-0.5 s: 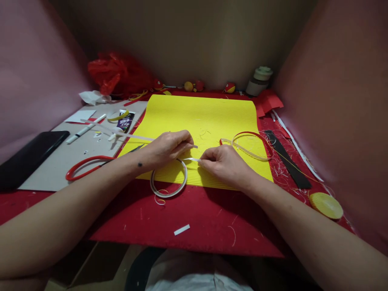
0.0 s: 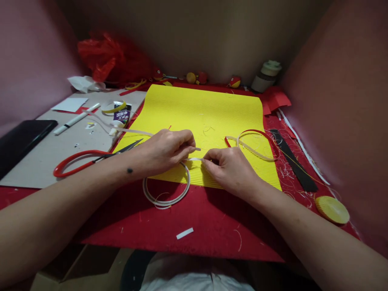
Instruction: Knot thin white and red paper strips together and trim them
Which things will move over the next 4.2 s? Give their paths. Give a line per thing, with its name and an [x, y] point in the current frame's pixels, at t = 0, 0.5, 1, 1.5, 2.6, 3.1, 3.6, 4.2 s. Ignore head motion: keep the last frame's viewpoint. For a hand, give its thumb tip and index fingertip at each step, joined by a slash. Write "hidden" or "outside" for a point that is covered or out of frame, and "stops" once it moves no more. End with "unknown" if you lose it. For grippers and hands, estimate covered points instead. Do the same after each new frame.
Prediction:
thin white tape roll: [166, 184] [167, 187] [168, 191] [168, 193] stops
red and white paper strip: [133, 132] [128, 135] [125, 136] [127, 136] stops
left hand: [192, 149]/[189, 153] [188, 155]/[187, 160] [193, 160]/[192, 165] stops

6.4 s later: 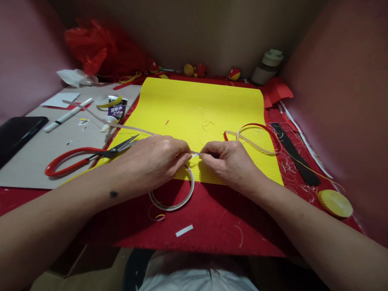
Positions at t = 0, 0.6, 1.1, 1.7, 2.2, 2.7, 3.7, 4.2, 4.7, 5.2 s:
thin white tape roll: [172, 187] [174, 187] [169, 182] [163, 181] [162, 182] [163, 185] [161, 184] [163, 185] [164, 187] [168, 189]
red and white paper strip: [127, 128] [130, 130] [129, 130] [128, 129] [128, 130] [132, 122] [148, 115] stops
left hand: [190, 157]/[184, 161] [196, 157]/[187, 167] [189, 154]/[181, 151] [189, 154]/[188, 155] [185, 155]/[186, 158] [190, 157]/[189, 161] [189, 155]/[187, 159] [186, 155]/[191, 147] [187, 157]/[191, 152] [191, 159]/[197, 148]
right hand: [204, 156]/[201, 165] [206, 156]/[204, 165] [205, 156]/[203, 165] [206, 158]/[205, 166] [203, 158]/[198, 163] [194, 158]/[196, 161] [210, 157]/[205, 162] [204, 156]/[205, 162] [194, 157]/[195, 159] [198, 156]/[199, 164]

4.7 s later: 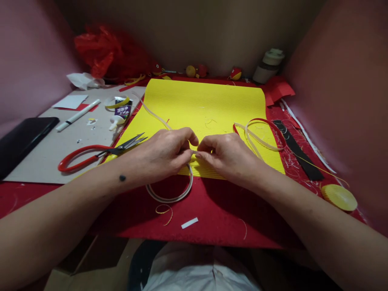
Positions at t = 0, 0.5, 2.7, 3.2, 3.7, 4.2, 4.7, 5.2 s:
thin white tape roll: [169, 182] [173, 183] [183, 181] stops
yellow-handled scissors: [112, 156] [112, 156] hidden [153, 148] [177, 149] [201, 146] [142, 134] [123, 148]
red and white paper strip: [153, 113] [154, 113] [165, 122] [175, 119] [176, 115] [201, 113] [221, 101] [218, 97]
red and white paper strip with yellow tail: [259, 129] [260, 128] [263, 132] [265, 131] [266, 131] [266, 130] [266, 131] [277, 132]
right hand: [197, 153]/[198, 155] [201, 152]/[202, 160] [206, 150]/[204, 153] [208, 151]/[204, 151] [211, 155]/[203, 153] [211, 155]/[200, 153] [216, 142]/[211, 142] [214, 134]/[210, 140]

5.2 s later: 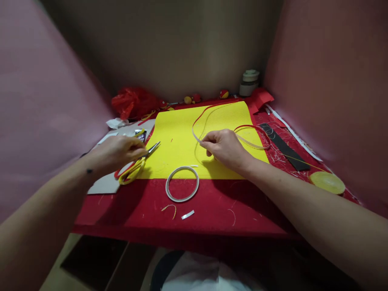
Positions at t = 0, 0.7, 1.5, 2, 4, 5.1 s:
red and white paper strip: [199, 117] [179, 120] [174, 116] [174, 116] [182, 132] [186, 134]
red and white paper strip with yellow tail: [250, 133] [243, 133] [238, 135] [240, 134] [253, 126] [261, 124]
left hand: [148, 156]/[145, 154] [191, 136]/[187, 141] [193, 139]/[188, 144] [189, 136]/[188, 142] [171, 126]/[174, 123] [176, 130]/[178, 127]
right hand: [202, 143]/[200, 149] [200, 149]/[198, 145] [193, 145]/[199, 156] [195, 150]/[195, 151] [196, 140]/[193, 130] [188, 149]/[188, 124]

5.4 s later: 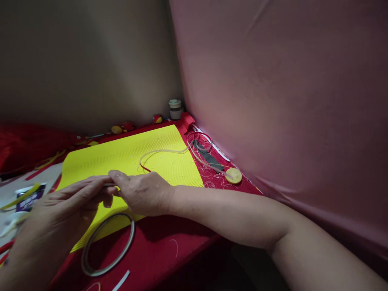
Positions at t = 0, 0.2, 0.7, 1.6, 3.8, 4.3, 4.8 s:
red and white paper strip with yellow tail: [187, 147] [187, 146] [201, 139] [186, 142] [180, 148] [177, 147] [174, 148]
long red and white paper strip: [214, 145] [214, 145] [214, 145] [171, 109] hidden hidden [55, 170]
right hand: [115, 193]/[114, 182] [129, 190]/[123, 190] [127, 197]/[119, 188] [127, 207]/[122, 203] [130, 189]/[130, 191] [144, 171]/[144, 175] [141, 176]/[141, 179]

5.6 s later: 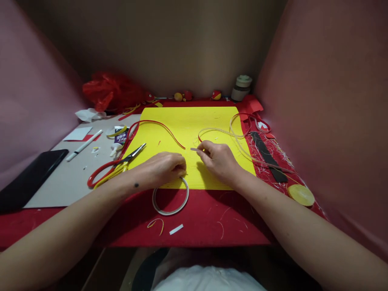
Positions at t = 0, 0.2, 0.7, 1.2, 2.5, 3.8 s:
thin white tape roll: [170, 195] [171, 191] [171, 187] [166, 192] [159, 175] [159, 179]
red and white paper strip: [199, 137] [193, 140] [191, 140] [194, 136] [191, 144] [186, 147]
red and white paper strip with yellow tail: [235, 134] [233, 134] [229, 135] [227, 134] [227, 131] [223, 134]
left hand: [181, 170]/[181, 173] [184, 166]/[180, 171] [184, 155]/[186, 162] [185, 168]/[181, 173] [177, 167]/[176, 169] [179, 168]/[176, 173]
right hand: [199, 151]/[197, 153] [193, 160]/[193, 159] [189, 162]/[188, 166] [191, 161]/[189, 167] [190, 164]/[199, 166] [190, 164]/[193, 167]

